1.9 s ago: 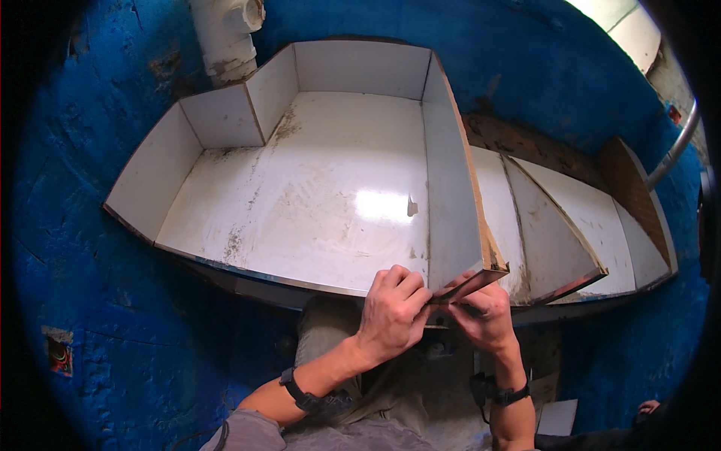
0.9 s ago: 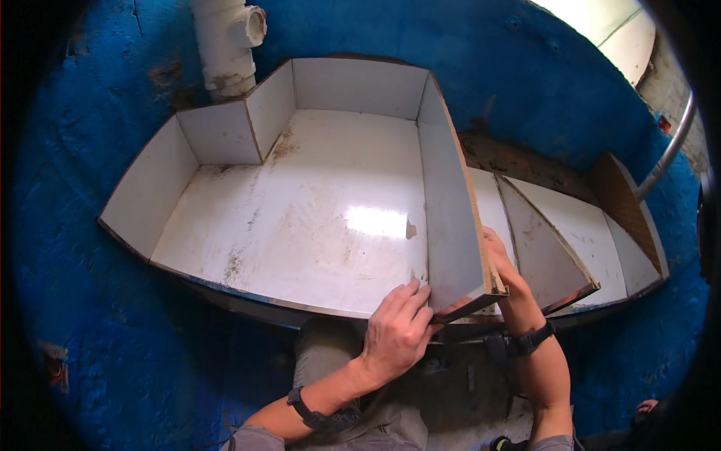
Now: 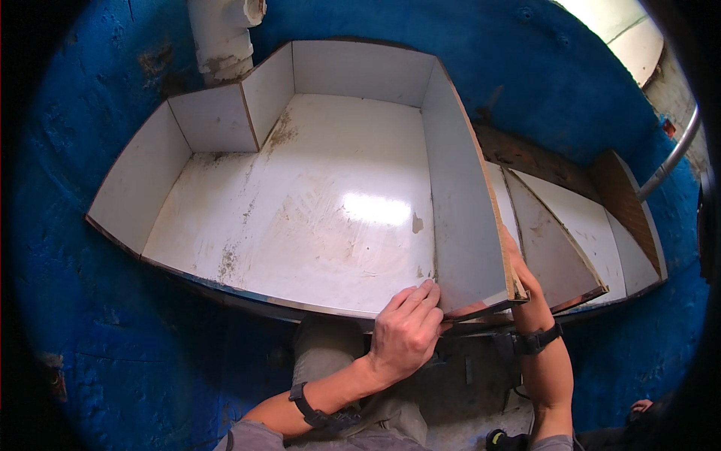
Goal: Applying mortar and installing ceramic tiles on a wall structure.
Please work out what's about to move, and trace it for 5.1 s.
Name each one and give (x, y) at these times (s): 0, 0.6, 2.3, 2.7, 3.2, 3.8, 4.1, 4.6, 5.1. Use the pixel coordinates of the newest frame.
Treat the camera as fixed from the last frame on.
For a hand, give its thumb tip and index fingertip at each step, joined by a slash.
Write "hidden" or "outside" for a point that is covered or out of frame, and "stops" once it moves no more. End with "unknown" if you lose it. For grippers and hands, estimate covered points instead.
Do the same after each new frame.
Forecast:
left hand: (440, 325)/(435, 313) (435, 324)/(435, 313) (440, 326)/(438, 312) (436, 324)/(437, 311) (431, 321)/(432, 311) (441, 325)/(439, 306) (448, 320)/(443, 304) (447, 319)/(442, 312) (445, 318)/(433, 257)
right hand: (473, 224)/(460, 224) (475, 224)/(459, 222) (472, 223)/(456, 221) (466, 218)/(445, 221) (491, 241)/(485, 238) (488, 306)/(485, 276) (467, 310)/(474, 282) (470, 311)/(476, 282) (501, 312)/(493, 317)

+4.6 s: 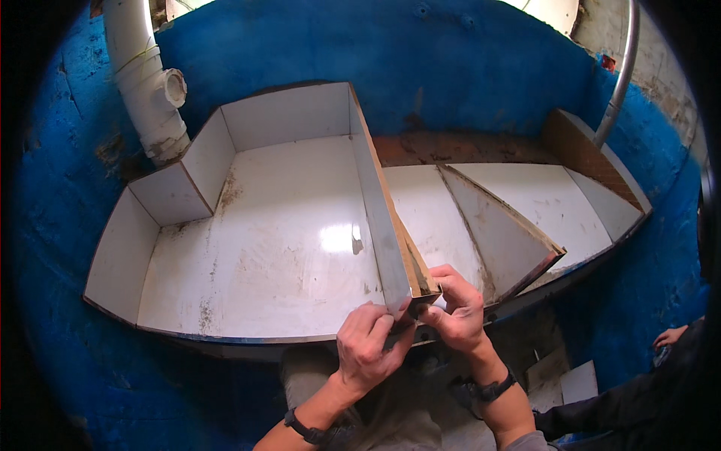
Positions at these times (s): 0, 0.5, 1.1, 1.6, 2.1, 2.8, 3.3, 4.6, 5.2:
left hand: (407, 325)/(397, 320) (385, 325)/(358, 274) (422, 295)/(424, 258) (418, 298)/(420, 267) (417, 291)/(421, 264) (418, 288)/(421, 263) (422, 320)/(404, 249) (398, 331)/(392, 315) (404, 332)/(388, 323)
right hand: (417, 313)/(419, 285) (460, 305)/(455, 311) (385, 325)/(380, 338) (388, 327)/(376, 323) (392, 327)/(382, 325) (396, 327)/(386, 325) (415, 343)/(421, 340) (417, 327)/(411, 309) (410, 202)/(428, 225)

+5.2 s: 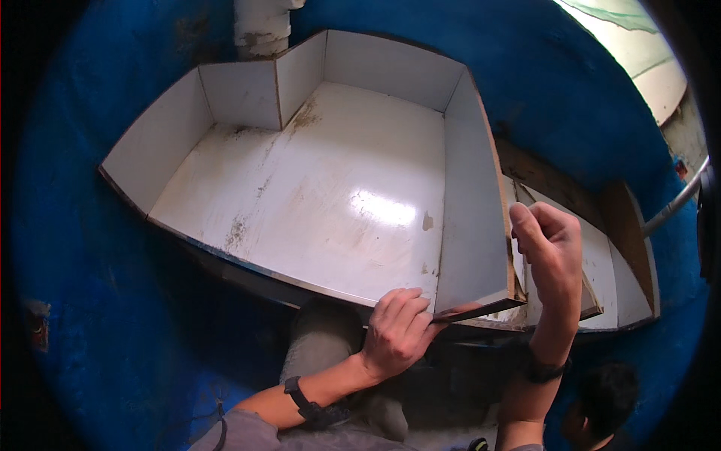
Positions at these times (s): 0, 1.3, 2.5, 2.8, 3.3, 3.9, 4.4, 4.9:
left hand: (436, 324)/(430, 311) (438, 326)/(437, 308) (436, 326)/(438, 309) (434, 325)/(436, 309) (433, 326)/(434, 310) (428, 322)/(428, 307) (432, 318)/(425, 312) (420, 318)/(409, 307)
right hand: (520, 207)/(519, 235) (497, 213)/(484, 219) (500, 215)/(486, 216) (490, 200)/(476, 203) (488, 200)/(472, 200) (510, 266)/(501, 286) (468, 353)/(464, 368) (423, 360)/(438, 366)

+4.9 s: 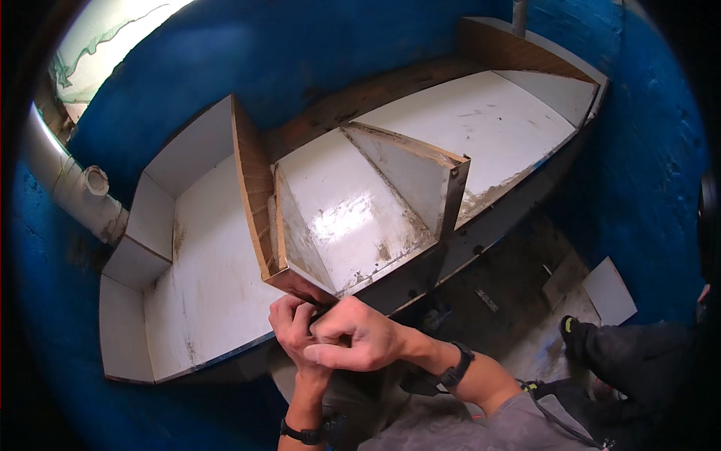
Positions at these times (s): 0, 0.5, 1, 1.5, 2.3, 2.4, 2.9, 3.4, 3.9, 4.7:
left hand: (335, 310)/(316, 310) (332, 315)/(315, 312) (339, 309)/(320, 308) (324, 331)/(308, 332) (299, 410)/(288, 404) (293, 417)/(287, 412) (204, 442)/(206, 448) (239, 343)/(242, 351) (351, 347)/(332, 339) (482, 311)/(468, 321)
right hand: (312, 355)/(348, 347) (300, 345)/(333, 342) (346, 342)/(376, 337) (435, 323)/(443, 317) (460, 419)/(482, 407) (464, 421)/(486, 407) (502, 448)/outside unknown

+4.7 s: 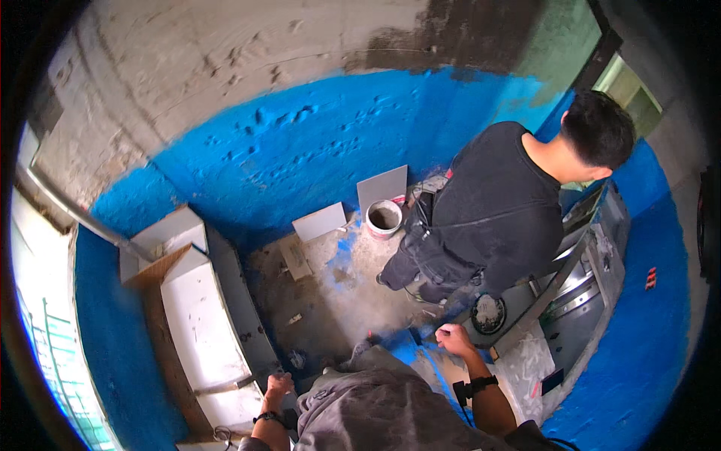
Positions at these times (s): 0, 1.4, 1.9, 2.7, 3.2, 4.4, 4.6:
white bucket of mortar: (514, 193) (514, 193) (514, 193) (514, 193) (518, 189) (492, 196) (480, 202)
left hand: (287, 369)/(290, 375) (448, 65)/(449, 53) (425, 63)/(424, 50) (481, 168)/(472, 166) (532, 211)/(528, 216) (515, 245)/(510, 257) (502, 254)/(498, 263)
right hand: (437, 333)/(437, 336) (491, 216)/(491, 223) (518, 204)/(516, 206) (529, 210)/(520, 218) (521, 190)/(526, 192) (486, 188)/(489, 186) (481, 197)/(484, 195)

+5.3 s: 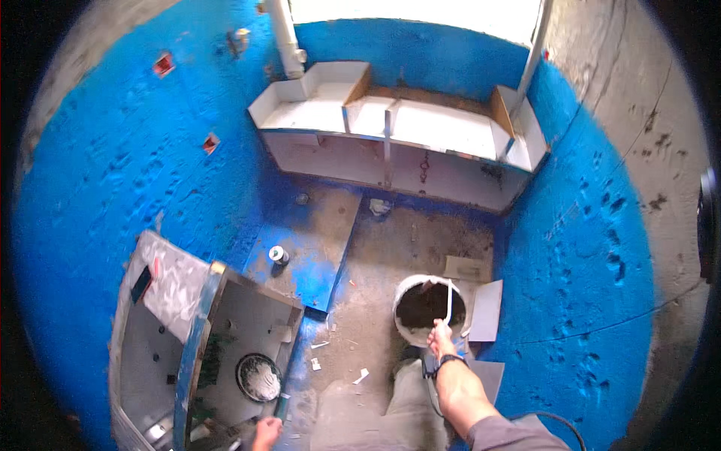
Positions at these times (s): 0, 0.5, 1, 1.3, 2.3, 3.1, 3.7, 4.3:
white bucket of mortar: (429, 309) (439, 283) stops
wooden-handled trowel: outside outside (431, 296) (435, 300) (435, 292) (498, 174) (478, 112) (454, 88)
left hand: (282, 421)/(281, 424) (332, 368)/(322, 367) (371, 304)/(352, 298) (370, 301)/(353, 294) (361, 307)/(346, 300) (304, 136)/(304, 139) (351, 23)/(345, 23) (344, 19)/(339, 20)
right hand: (435, 321)/(436, 328) (466, 289)/(469, 289) (435, 301)/(432, 300) (433, 303)/(438, 308) (433, 309)/(435, 314) (496, 191)/(494, 194) (479, 117)/(475, 120) (428, 93)/(428, 95)

